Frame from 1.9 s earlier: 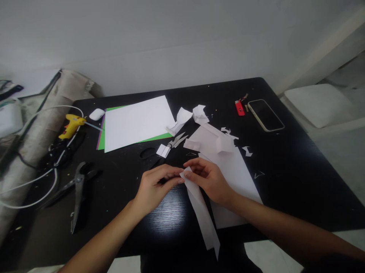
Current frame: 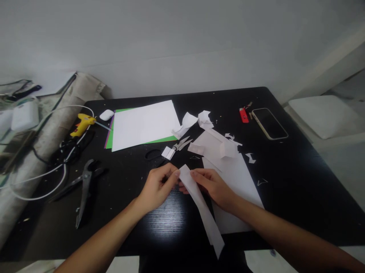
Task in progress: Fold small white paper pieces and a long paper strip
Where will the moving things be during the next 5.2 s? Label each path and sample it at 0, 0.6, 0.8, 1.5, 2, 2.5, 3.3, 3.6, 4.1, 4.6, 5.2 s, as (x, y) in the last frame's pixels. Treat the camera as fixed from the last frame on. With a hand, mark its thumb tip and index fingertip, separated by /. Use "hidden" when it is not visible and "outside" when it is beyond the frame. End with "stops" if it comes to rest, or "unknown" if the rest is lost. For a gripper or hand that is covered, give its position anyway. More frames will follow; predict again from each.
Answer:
long white paper strip: (203, 209) (203, 206) (203, 202) (200, 204) (192, 196) (189, 190) (183, 185) (177, 178) (176, 179) (170, 169) (170, 169)
left hand: (180, 171)/(178, 182) (178, 170)/(176, 181) (177, 168)/(174, 179) (184, 172)/(182, 180) (175, 162)/(172, 175) (184, 173)/(181, 178) (186, 174)/(181, 179) (180, 168)/(175, 176) (186, 174)/(181, 179) (183, 170)/(179, 180) (186, 173)/(183, 181)
right hand: (189, 171)/(183, 181) (187, 174)/(182, 180) (188, 172)/(182, 183) (182, 180)/(179, 189) (182, 180)/(181, 191) (183, 177)/(181, 189) (183, 178)/(181, 188) (184, 176)/(182, 187) (183, 178)/(180, 187) (184, 175)/(182, 186) (185, 175)/(182, 185)

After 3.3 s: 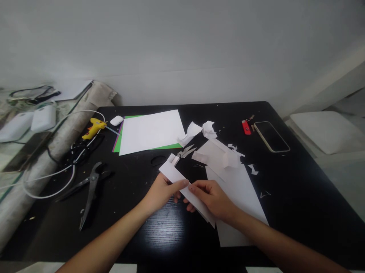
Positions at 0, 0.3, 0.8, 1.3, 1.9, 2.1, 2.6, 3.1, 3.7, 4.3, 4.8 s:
long white paper strip: (187, 192) (182, 185) (181, 186) (175, 176) (175, 175) (178, 173) (188, 181) (188, 180) (195, 196) (193, 220) (194, 224)
left hand: (190, 181)/(185, 187) (185, 175)/(180, 183) (191, 181)/(185, 186) (187, 178)/(183, 187) (190, 181)/(187, 189) (189, 176)/(184, 190) (191, 181)/(184, 191) (189, 181)/(182, 191) (194, 189)/(186, 197) (192, 188)/(187, 197) (191, 185)/(185, 193)
right hand: (187, 185)/(184, 195) (188, 183)/(186, 194) (187, 185)/(184, 194) (189, 182)/(186, 193) (189, 182)/(186, 192) (190, 180)/(187, 190) (190, 180)/(191, 191) (190, 182)/(189, 188) (195, 175)/(198, 184) (194, 176)/(198, 188) (193, 176)/(196, 190)

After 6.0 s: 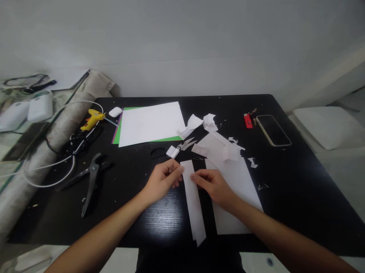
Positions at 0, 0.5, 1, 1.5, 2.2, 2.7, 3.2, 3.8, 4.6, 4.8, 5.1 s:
long white paper strip: (193, 201) (194, 199) (187, 181) (176, 169) (166, 162) (165, 160) (168, 161) (189, 159) (188, 165) (187, 167) (186, 165)
left hand: (186, 167)/(180, 176) (186, 167)/(179, 175) (185, 170)/(182, 177) (178, 162)/(174, 174) (188, 173)/(185, 183) (189, 174)/(184, 182) (190, 177)/(182, 185) (190, 172)/(183, 180) (189, 172)/(185, 179) stops
right hand: (189, 175)/(189, 185) (186, 182)/(186, 191) (187, 179)/(187, 189) (188, 177)/(189, 187) (189, 173)/(189, 180) (189, 174)/(189, 181) (191, 173)/(192, 182) (191, 171)/(192, 175) (190, 174)/(191, 178) (188, 175)/(188, 179) (189, 175)/(189, 180)

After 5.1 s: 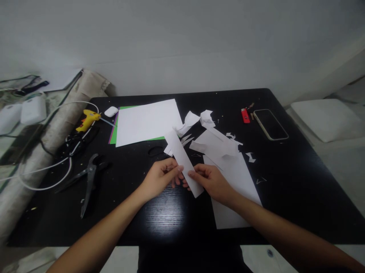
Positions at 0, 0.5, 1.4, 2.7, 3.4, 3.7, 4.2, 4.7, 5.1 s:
long white paper strip: (184, 162) (184, 163) (181, 161) (168, 189) (169, 192) (170, 196) (174, 197) (178, 188) (180, 189)
left hand: (187, 167)/(182, 175) (187, 167)/(182, 176) (185, 165)/(180, 175) (170, 205)/(177, 188) (171, 200)/(176, 192) (170, 200)/(176, 192) (179, 197)/(179, 193) (187, 168)/(181, 179) (185, 168)/(181, 180)
right hand: (186, 173)/(187, 178) (186, 174)/(187, 178) (185, 175)/(187, 181) (189, 190)/(178, 193) (188, 197)/(179, 191) (187, 198)/(180, 196) (186, 191)/(180, 190) (185, 170)/(188, 176) (185, 171)/(190, 179)

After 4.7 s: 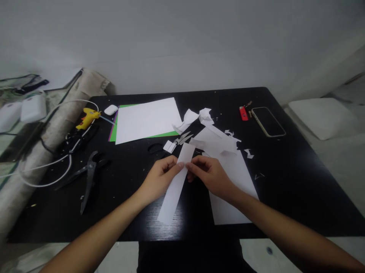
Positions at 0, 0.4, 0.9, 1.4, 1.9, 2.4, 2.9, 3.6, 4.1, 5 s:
long white paper strip: (177, 183) (179, 184) (179, 181) (180, 182) (178, 188) (177, 194) (176, 200) (175, 204) (174, 197) (178, 182)
right hand: (184, 164)/(188, 171) (184, 166)/(189, 174) (184, 165)/(189, 175) (186, 165)/(190, 176) (191, 158)/(195, 174) (188, 164)/(191, 181) (184, 169)/(188, 184) (184, 170)/(189, 185) (186, 165)/(190, 176) (183, 169)/(188, 178)

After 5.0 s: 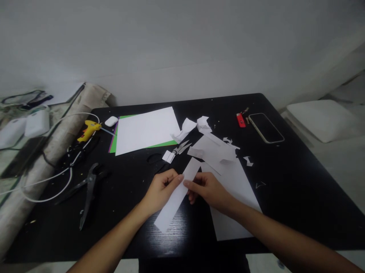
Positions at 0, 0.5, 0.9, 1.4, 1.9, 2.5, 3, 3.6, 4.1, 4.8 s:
long white paper strip: (178, 194) (182, 185) (183, 185) (183, 190) (181, 196) (177, 195) (177, 196) (170, 194) (180, 197) (178, 195)
left hand: (183, 175)/(178, 188) (184, 176)/(180, 188) (184, 176)/(181, 185) (184, 185)/(179, 191) (174, 190)/(177, 188) (175, 216)/(175, 194) (166, 215)/(161, 192) (160, 215)/(160, 194) (157, 219)/(160, 195) (159, 216)/(158, 193)
right hand: (182, 181)/(187, 189) (182, 182)/(186, 188) (183, 180)/(186, 186) (192, 167)/(193, 171) (185, 209)/(174, 198) (185, 220)/(178, 196) (193, 222)/(191, 194) (178, 223)/(177, 195) (159, 238)/(148, 213) (198, 217)/(195, 193)

